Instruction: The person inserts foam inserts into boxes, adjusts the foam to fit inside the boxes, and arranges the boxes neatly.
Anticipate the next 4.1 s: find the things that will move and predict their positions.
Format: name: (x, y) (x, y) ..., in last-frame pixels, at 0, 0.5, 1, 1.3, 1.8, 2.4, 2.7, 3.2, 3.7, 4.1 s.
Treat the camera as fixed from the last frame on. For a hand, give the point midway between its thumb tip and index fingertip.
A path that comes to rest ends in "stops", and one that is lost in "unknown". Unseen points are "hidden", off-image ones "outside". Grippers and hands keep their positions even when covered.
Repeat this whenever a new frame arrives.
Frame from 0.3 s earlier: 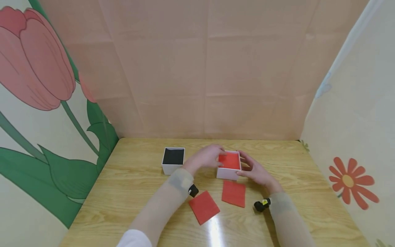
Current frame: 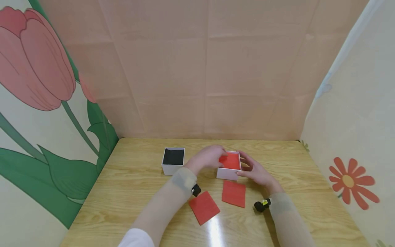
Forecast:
left hand: (233, 161) (230, 163) (231, 163) (231, 164) (232, 163) (234, 160) (235, 160) (233, 170) (221, 200) (213, 210)

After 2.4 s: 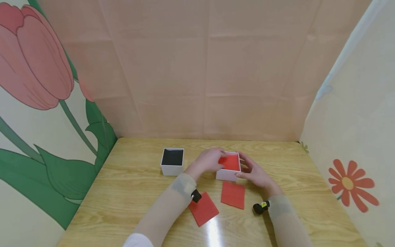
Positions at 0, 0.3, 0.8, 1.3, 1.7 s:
left hand: (234, 161) (235, 161) (233, 171) (221, 201) (212, 211)

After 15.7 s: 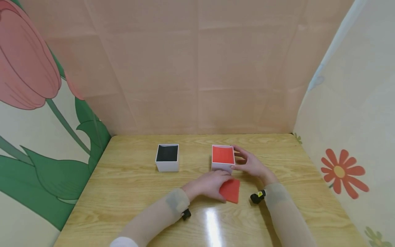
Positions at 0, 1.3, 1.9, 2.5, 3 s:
red square foam insert: (230, 190) (229, 190) (226, 178) (221, 158) (224, 154)
left hand: (238, 190) (236, 187) (235, 177) (228, 159) (230, 153)

